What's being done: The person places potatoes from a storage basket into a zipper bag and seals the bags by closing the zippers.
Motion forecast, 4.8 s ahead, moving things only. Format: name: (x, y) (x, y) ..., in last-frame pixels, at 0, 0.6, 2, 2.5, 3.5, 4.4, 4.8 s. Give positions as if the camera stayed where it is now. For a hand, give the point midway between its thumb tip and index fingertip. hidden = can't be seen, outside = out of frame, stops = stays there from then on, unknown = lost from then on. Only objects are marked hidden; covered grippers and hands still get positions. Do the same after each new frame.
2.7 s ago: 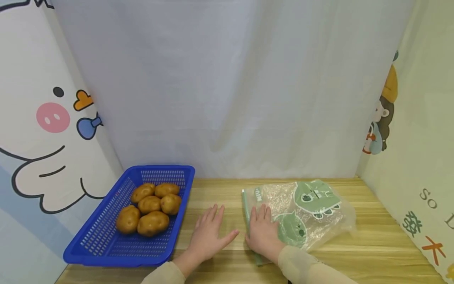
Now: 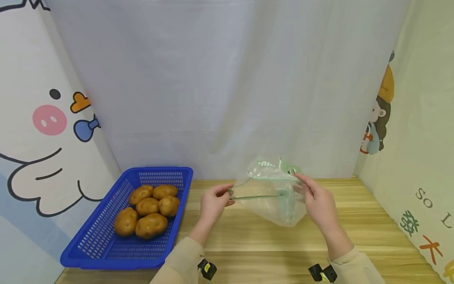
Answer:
round brown potato: (169, 206) (169, 206) (169, 206) (169, 206) (168, 207) (192, 174) (223, 173)
left hand: (228, 187) (228, 179) (179, 183) (175, 191) (173, 201) (194, 171) (222, 173)
right hand: (291, 177) (292, 168) (281, 164) stops

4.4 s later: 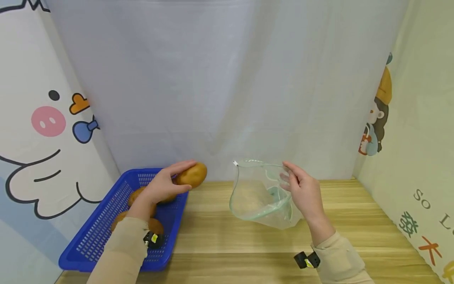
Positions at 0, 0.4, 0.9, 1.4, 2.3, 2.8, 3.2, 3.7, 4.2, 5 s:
clear zipper bag with green print: (265, 194) (265, 194) (272, 197) (277, 199) (266, 196) stops
round brown potato: (192, 175) (223, 174) (259, 190) (263, 190) hidden hidden hidden hidden hidden hidden
left hand: (194, 173) (222, 175) (256, 189) (262, 190) (210, 184) (171, 194) (165, 213) (164, 224) (164, 229) (166, 229)

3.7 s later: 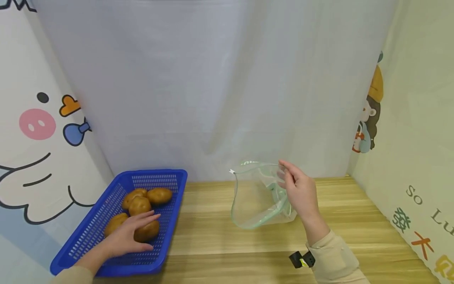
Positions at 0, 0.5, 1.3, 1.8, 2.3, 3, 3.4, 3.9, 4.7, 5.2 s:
clear zipper bag with green print: (263, 195) (262, 195) (262, 195) (262, 195) (261, 195) (259, 195) (268, 197) (274, 199) (261, 197) (261, 197)
large brown potato: (145, 231) (146, 234) (147, 237) (152, 209) (174, 195) (221, 197) (253, 194) (262, 194) (268, 203) (268, 203)
left hand: (159, 226) (159, 231) (161, 231) (164, 206) (184, 191) (226, 193) (254, 193) (262, 194) (231, 181) (178, 159)

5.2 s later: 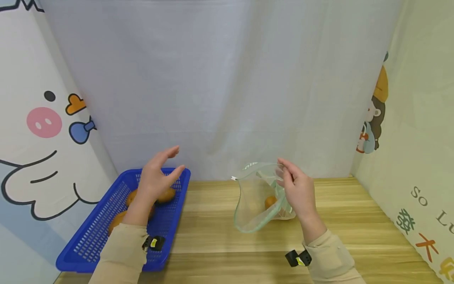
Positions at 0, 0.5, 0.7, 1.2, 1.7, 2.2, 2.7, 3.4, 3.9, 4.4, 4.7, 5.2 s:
plump brown potato: (144, 208) (144, 208) (144, 208) (144, 208) (148, 211) (150, 212) (154, 203) (160, 184) (175, 173) (200, 174) (219, 181) (253, 197)
left hand: (181, 157) (159, 163) (158, 169) (156, 183) (159, 193) (162, 202) (163, 195) (168, 177) (183, 169) (208, 171) (227, 178) (258, 197)

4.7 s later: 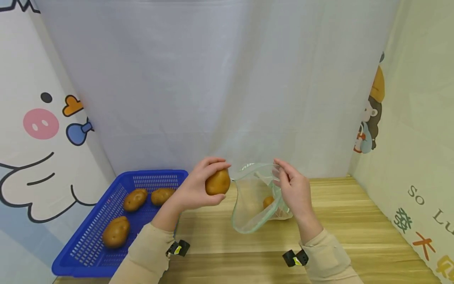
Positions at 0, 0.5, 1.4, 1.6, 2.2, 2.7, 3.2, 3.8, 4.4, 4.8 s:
clear zipper bag with green print: (261, 197) (267, 198) (274, 203) (271, 203) (263, 200) stops
plump brown potato: (217, 181) (251, 198) (262, 198) (261, 208) stops
left hand: (225, 179) (256, 197) (264, 199) (264, 199) (240, 192) (178, 164) (160, 171) (167, 181) (167, 185) (168, 188)

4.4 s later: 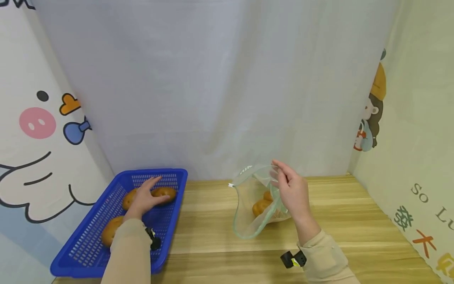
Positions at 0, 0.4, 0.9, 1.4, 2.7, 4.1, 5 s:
clear zipper bag with green print: (262, 200) (262, 200) (262, 200) (261, 200) (262, 200) (262, 200) (270, 205)
oval brown potato: (164, 195) (164, 195) (165, 195) (167, 197) (172, 167) (238, 185) (258, 196)
left hand: (167, 185) (168, 187) (169, 192) (170, 194) (173, 163) (235, 180) (254, 193)

